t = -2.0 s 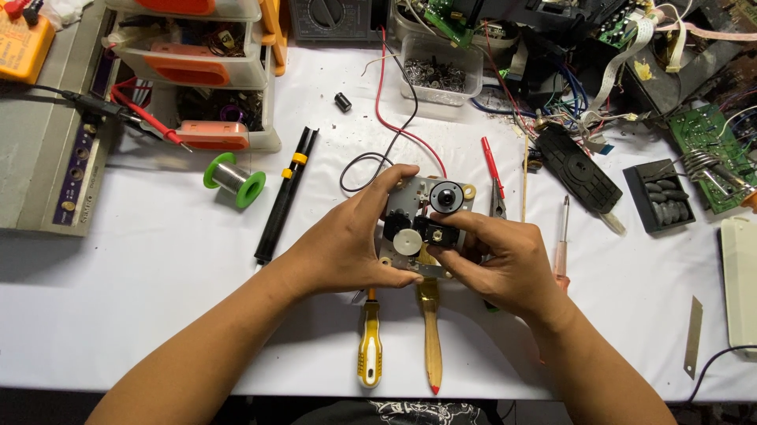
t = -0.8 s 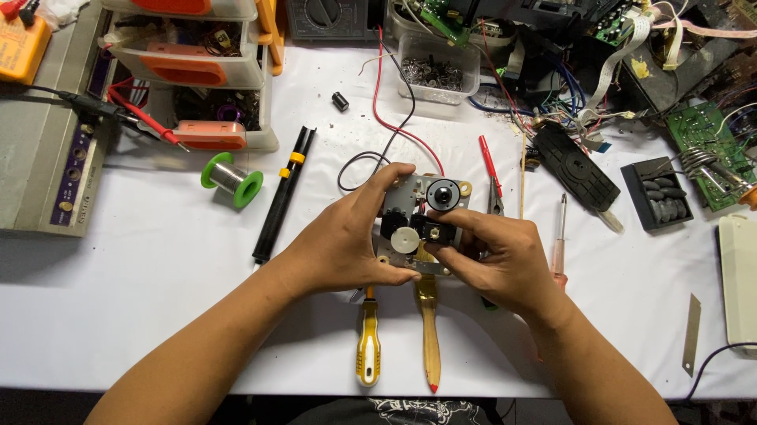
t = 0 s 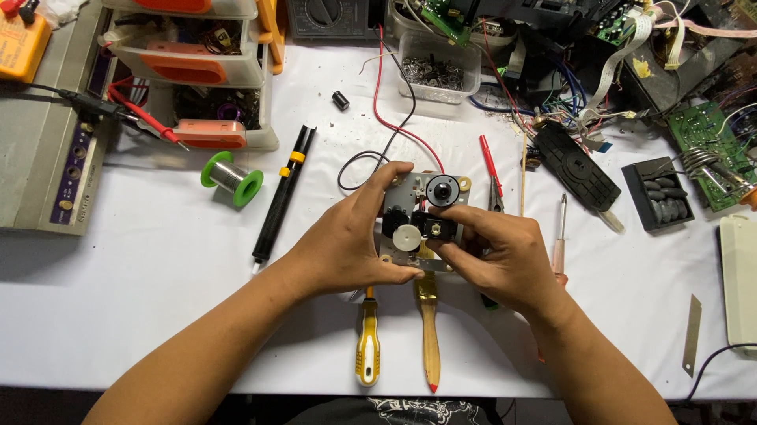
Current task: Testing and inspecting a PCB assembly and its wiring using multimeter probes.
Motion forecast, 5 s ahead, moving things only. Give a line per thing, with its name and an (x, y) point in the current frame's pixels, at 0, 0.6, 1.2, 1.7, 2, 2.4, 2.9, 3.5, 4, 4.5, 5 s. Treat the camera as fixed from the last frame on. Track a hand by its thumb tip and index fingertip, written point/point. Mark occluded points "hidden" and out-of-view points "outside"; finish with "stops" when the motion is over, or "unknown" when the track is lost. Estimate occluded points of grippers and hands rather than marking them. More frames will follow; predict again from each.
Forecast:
right hand: (434, 243)/(435, 210) (433, 245)/(432, 211) (431, 250)/(433, 216) (430, 254)/(429, 222) (427, 255)/(425, 225) (430, 252)/(427, 221) (432, 247)/(434, 215) (437, 244)/(439, 210) (438, 239)/(444, 204) (439, 233)/(446, 203) (444, 232)/(448, 199)

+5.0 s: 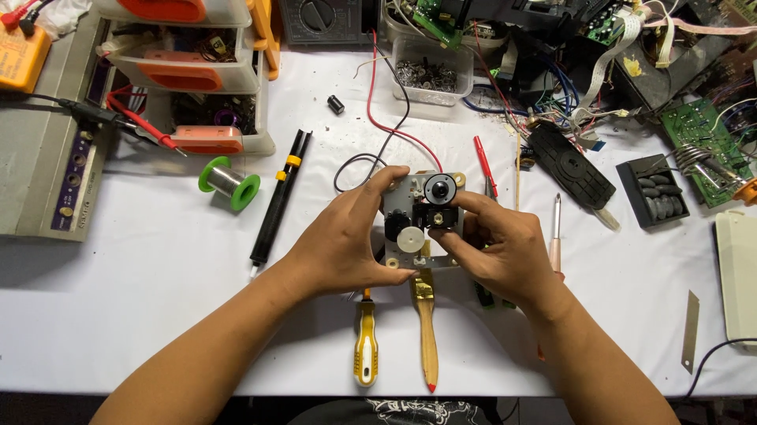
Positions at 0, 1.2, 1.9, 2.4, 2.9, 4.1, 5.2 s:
optical drive mechanism: (423, 218) (354, 149) (421, 179) (509, 135) (468, 149) (450, 137) (448, 145)
black multimeter probe: (357, 287) (357, 287) (357, 287) (357, 287) (377, 271) (358, 280) (358, 280)
left hand: (411, 274)/(406, 172) (387, 212)/(299, 111) (376, 202)/(379, 143) (344, 183)/(295, 89) (394, 242)/(420, 212) (351, 182)/(347, 162) (309, 152)/(306, 131)
right hand: (438, 232)/(441, 199) (462, 221)/(471, 156) (478, 196)/(459, 189) (576, 162)/(556, 146) (506, 175)/(497, 175) (481, 162)/(468, 160) (480, 169)/(485, 85)

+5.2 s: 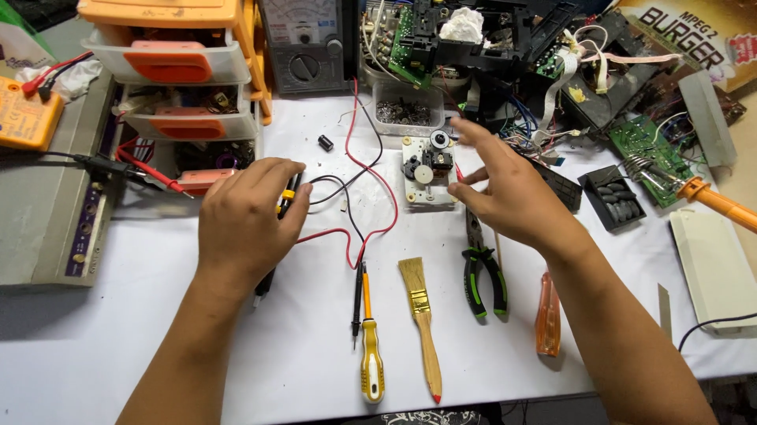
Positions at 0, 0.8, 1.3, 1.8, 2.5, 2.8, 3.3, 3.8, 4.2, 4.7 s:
red multimeter probe: (459, 172) (459, 172) (459, 172) (459, 172) (459, 172) (468, 181) (430, 167) (250, 172) (204, 164) (264, 171)
translucent orange screwdriver: (548, 309) (551, 291) (520, 306) stops
small clear plastic piece: (576, 224) (576, 224) (576, 224) (518, 220) (539, 204) (539, 207) (540, 212) stops
left hand: (306, 185)/(301, 167) (299, 199)/(293, 164) (294, 197)/(289, 164) (294, 197)/(288, 164) (294, 195)/(290, 165) (300, 199)/(295, 169) (336, 209)/(345, 182) (248, 157)/(273, 158) (188, 149)/(225, 142) (268, 176)/(294, 157)
right hand: (458, 189)/(453, 118) (540, 296)/(549, 260) (513, 328)/(522, 282) (535, 234)/(522, 212) (539, 211)/(538, 204) (472, 187)/(474, 165) (437, 198)/(434, 140) (319, 208)/(299, 175) (314, 229)/(311, 234) (394, 209)/(379, 198)

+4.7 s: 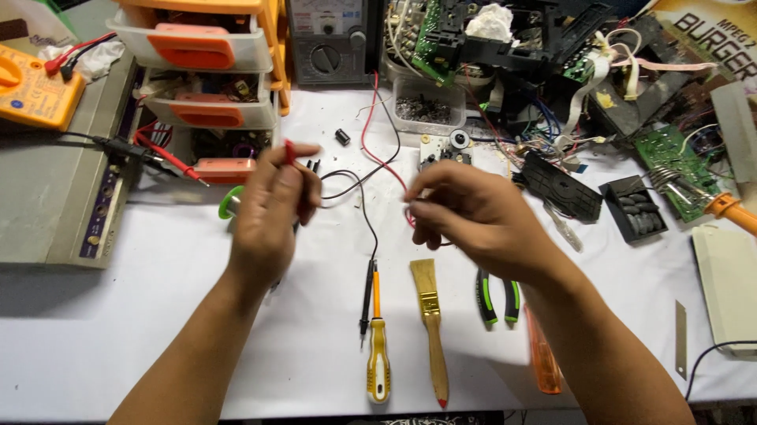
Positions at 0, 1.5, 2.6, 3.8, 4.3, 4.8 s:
red multimeter probe: (290, 165) (379, 240) (378, 232) (382, 231) (402, 237) (405, 241)
red test lead wire: (403, 189) (414, 206) stops
left hand: (291, 170)/(318, 152) (413, 247)/(415, 243) (409, 241)/(411, 234) (398, 234)/(410, 229) (407, 238)/(411, 229) (400, 242)/(408, 234)
right hand: (417, 210)/(403, 198) (433, 246)/(429, 239) (434, 248)/(428, 247) (440, 243)/(432, 241) (442, 235)/(436, 232) (448, 238)/(435, 234)

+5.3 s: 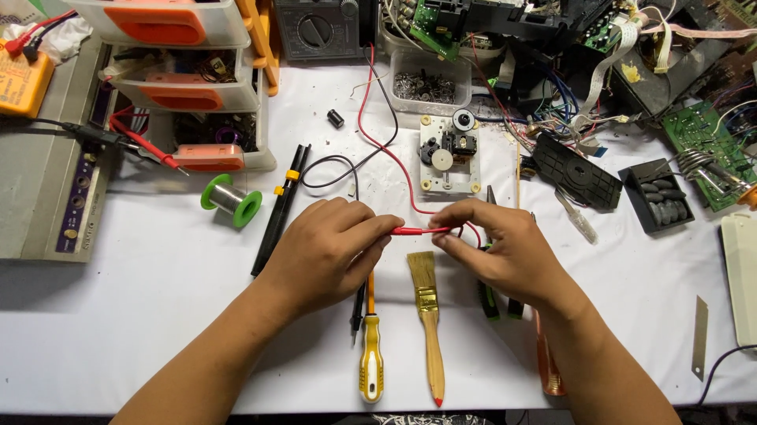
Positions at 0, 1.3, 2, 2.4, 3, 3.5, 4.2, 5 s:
red test lead wire: (412, 198) (419, 189) (416, 186) (415, 187) (415, 188) (417, 189) (418, 183) (421, 182)
right hand: (443, 238)/(432, 217) (438, 231)/(428, 230) (443, 226)/(440, 221) (439, 228)/(433, 229) (429, 232)/(423, 237) (430, 236)/(426, 239) (435, 226)/(433, 228) (430, 235)/(426, 241)

